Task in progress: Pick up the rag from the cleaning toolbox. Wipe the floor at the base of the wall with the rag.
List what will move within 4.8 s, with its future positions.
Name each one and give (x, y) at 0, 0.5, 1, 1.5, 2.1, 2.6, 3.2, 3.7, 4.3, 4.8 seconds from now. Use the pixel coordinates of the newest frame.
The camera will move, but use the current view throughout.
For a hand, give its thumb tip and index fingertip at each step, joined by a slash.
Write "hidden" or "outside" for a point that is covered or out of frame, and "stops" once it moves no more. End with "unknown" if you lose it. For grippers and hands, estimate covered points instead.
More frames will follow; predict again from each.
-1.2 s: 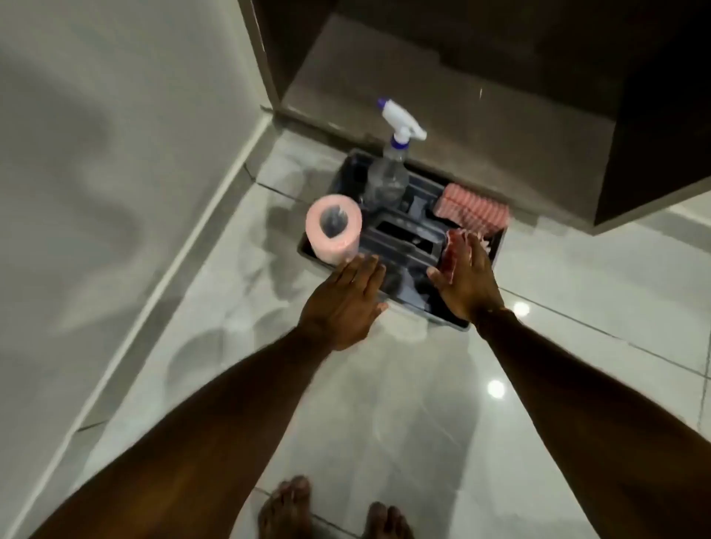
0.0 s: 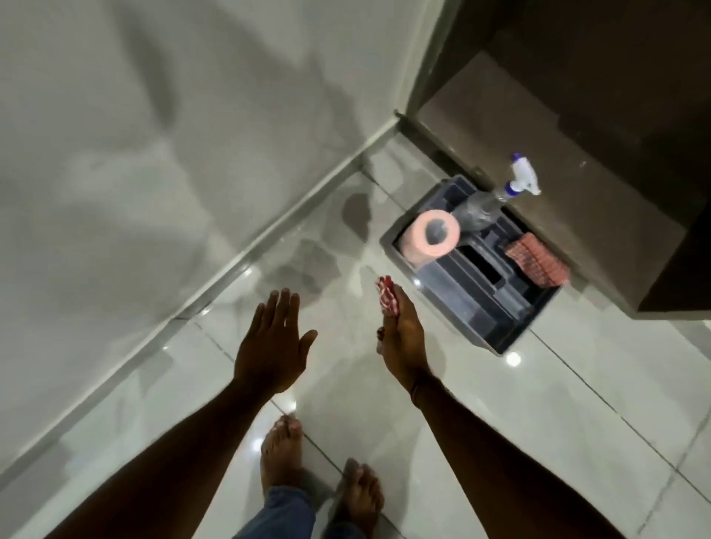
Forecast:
red and white checked rag: (387, 297) (313, 256) (373, 183) (287, 244) (246, 281) (286, 250) (340, 199) (232, 295) (219, 304) (318, 220)
left hand: (312, 329)/(291, 295) (271, 339)/(245, 313) (272, 339)/(244, 313) (273, 339)/(245, 312) (260, 357)/(229, 331) (258, 349)/(221, 321) (256, 343)/(220, 317) (246, 354)/(206, 337) (245, 357)/(203, 339) (243, 349)/(200, 330)
right hand: (386, 305)/(389, 280) (313, 273)/(305, 256) (362, 192)/(372, 170) (284, 261)/(276, 244) (246, 300)/(236, 283) (284, 266)/(274, 247) (333, 215)/(334, 196) (222, 316)/(220, 294) (229, 323)/(208, 308) (311, 236)/(310, 214)

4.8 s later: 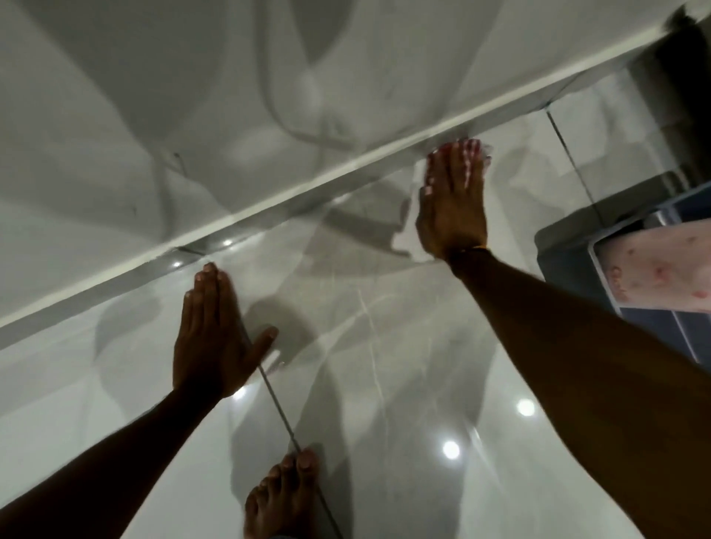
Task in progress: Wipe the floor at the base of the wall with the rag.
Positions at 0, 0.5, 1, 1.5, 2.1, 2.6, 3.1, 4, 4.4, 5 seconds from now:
red and white checked rag: (458, 165) (514, 139) (297, 229) (246, 251) (541, 128) (441, 170) (261, 244) (508, 142) (504, 144) (234, 257)
left hand: (271, 328)/(217, 276) (272, 325)/(217, 273) (274, 327)/(218, 274) (264, 328)/(217, 279) (271, 323)/(215, 275) (269, 322)/(215, 275) (256, 325)/(223, 276) (271, 324)/(217, 277) (272, 321)/(217, 275) (264, 352)/(224, 292)
right hand: (434, 188)/(445, 152) (472, 146)/(509, 127) (286, 265)/(279, 228) (257, 287)/(230, 257) (504, 143)/(533, 113) (390, 199)/(423, 171) (231, 291)/(240, 246) (476, 168)/(496, 134) (460, 169)/(491, 140) (234, 292)/(222, 276)

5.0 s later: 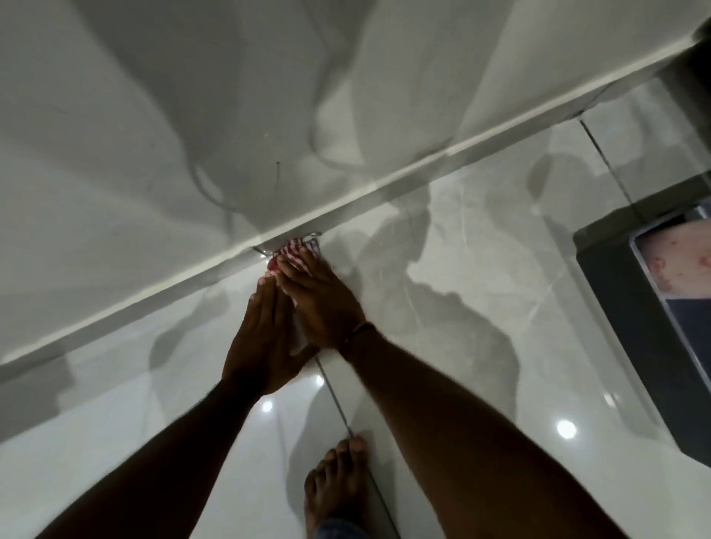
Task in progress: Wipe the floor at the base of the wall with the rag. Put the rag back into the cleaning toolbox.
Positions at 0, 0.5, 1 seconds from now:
red and white checked rag: (294, 257) (561, 408) outside
left hand: (319, 343)/(283, 289) (496, 443)/(448, 318) outside
right hand: (295, 287)/(283, 275) (555, 446)/(551, 372) outside

